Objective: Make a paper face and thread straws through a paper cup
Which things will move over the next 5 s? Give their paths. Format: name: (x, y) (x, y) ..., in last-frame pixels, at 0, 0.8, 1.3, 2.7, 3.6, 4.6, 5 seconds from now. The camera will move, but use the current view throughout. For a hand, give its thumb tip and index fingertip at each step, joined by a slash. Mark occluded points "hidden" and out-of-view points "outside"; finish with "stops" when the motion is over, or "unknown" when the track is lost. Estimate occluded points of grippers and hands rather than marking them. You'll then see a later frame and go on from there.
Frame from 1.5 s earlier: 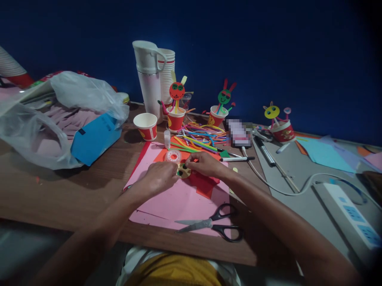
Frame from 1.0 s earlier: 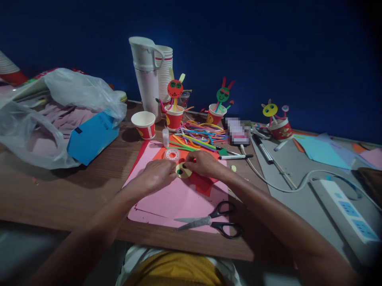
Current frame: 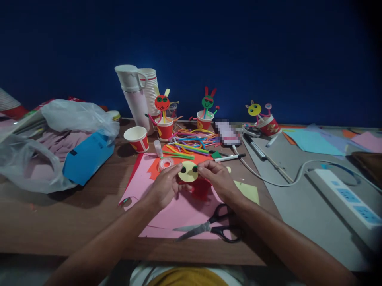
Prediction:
left hand: (182, 164)/(188, 168) (184, 164)/(189, 166) (184, 164)/(188, 166) (184, 164)/(195, 164) (189, 170)/(195, 169) (189, 171)/(193, 169) (194, 176)/(194, 176)

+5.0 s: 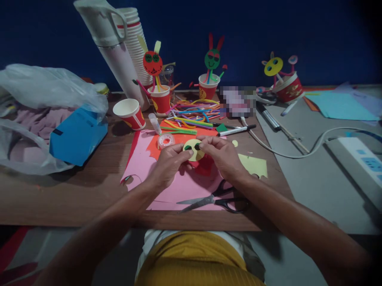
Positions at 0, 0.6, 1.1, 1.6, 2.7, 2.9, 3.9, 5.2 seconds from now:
left hand: (196, 152)/(196, 152) (193, 151)/(191, 154) (194, 150)/(192, 150) (194, 156)/(191, 155) (198, 152)/(193, 154) (197, 152)/(192, 153) (184, 142)/(186, 149) (193, 146)/(192, 152)
right hand: (200, 145)/(202, 150) (198, 146)/(201, 151) (199, 147)/(203, 152) (198, 150)/(201, 153) (198, 146)/(201, 151) (197, 147)/(199, 152) (199, 144)/(200, 150) (204, 138)/(200, 136)

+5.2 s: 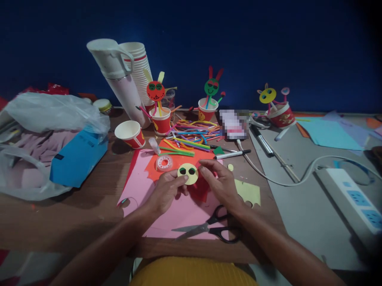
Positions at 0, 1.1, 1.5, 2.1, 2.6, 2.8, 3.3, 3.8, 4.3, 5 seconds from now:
yellow paper face with dark eyes: (187, 174) (188, 175) (189, 176) (190, 179) (192, 181) stops
left hand: (191, 176)/(190, 181) (192, 178)/(191, 181) (191, 179)/(190, 182) (192, 181)/(192, 185) (193, 183)/(194, 187) stops
right hand: (201, 169)/(198, 165) (199, 174)/(194, 170) (199, 173)/(196, 174) (202, 176)/(201, 179) stops

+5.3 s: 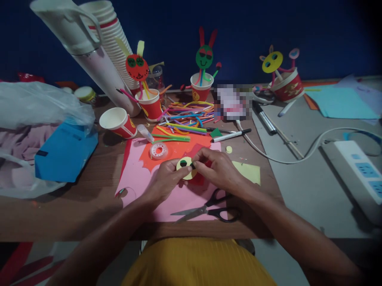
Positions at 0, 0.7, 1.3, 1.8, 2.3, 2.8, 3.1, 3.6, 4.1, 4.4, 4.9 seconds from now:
left hand: (192, 167)/(190, 172) (192, 161)/(191, 166) (194, 164)/(191, 170) (193, 165)/(192, 170) (195, 165)/(193, 170) (193, 161)/(192, 168) (191, 161)/(190, 167) (193, 162)/(191, 168) (190, 161)/(189, 168) (194, 162)/(191, 169) (185, 161)/(186, 169)

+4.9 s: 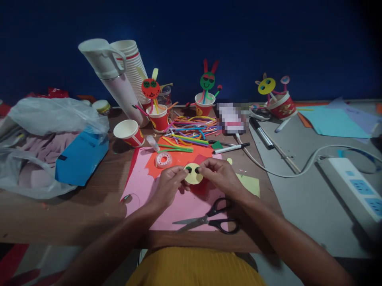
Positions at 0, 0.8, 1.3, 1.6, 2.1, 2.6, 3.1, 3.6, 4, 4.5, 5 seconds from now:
yellow paper face with dark eyes: (193, 173) (215, 155) (230, 156) (235, 154) (232, 156) (231, 157) (248, 144) (198, 168) (189, 169) stops
red paper scrap: (204, 185) (204, 185) (204, 185) (206, 165) (208, 169) (212, 172) (237, 185) (240, 182) stops
left hand: (189, 170)/(189, 177) (184, 174)/(188, 170) (196, 191)/(198, 183) (195, 184)/(201, 183) (198, 190)/(204, 190) (197, 190)/(203, 191) (214, 194)/(219, 197) (207, 207)/(216, 200) (190, 191)/(193, 183) (192, 189)/(194, 179) (200, 204)/(194, 182)
right hand: (199, 168)/(203, 173) (223, 152)/(224, 158) (239, 153)/(239, 159) (242, 152)/(242, 157) (239, 154)/(240, 159) (239, 155)/(239, 159) (256, 144)/(254, 147) (207, 164)/(208, 169) (197, 165)/(197, 168) (201, 176)/(198, 179) (201, 175)/(202, 180)

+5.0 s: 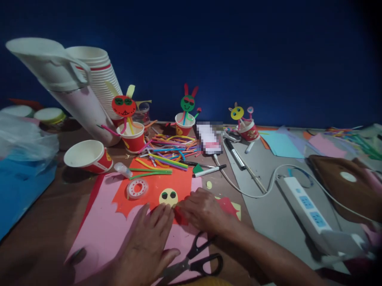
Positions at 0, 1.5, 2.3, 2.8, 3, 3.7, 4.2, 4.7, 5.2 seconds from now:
thin black pen: (199, 165) (197, 164) (187, 212) (200, 219) (208, 221) (216, 195) (196, 190) (261, 161) (198, 191)
black pen cap: hidden hidden hidden (171, 236) (179, 233) (166, 240) (164, 229) stops
left hand: (182, 247)/(175, 215) (181, 245)/(177, 215) (167, 227)/(170, 211) (174, 234)/(178, 238) (173, 237)/(176, 243) (166, 240)/(166, 238) (165, 228)/(166, 226) (164, 224)/(166, 225) (166, 228)/(166, 226)
right hand: (183, 208)/(184, 213) (202, 165)/(201, 165) unknown

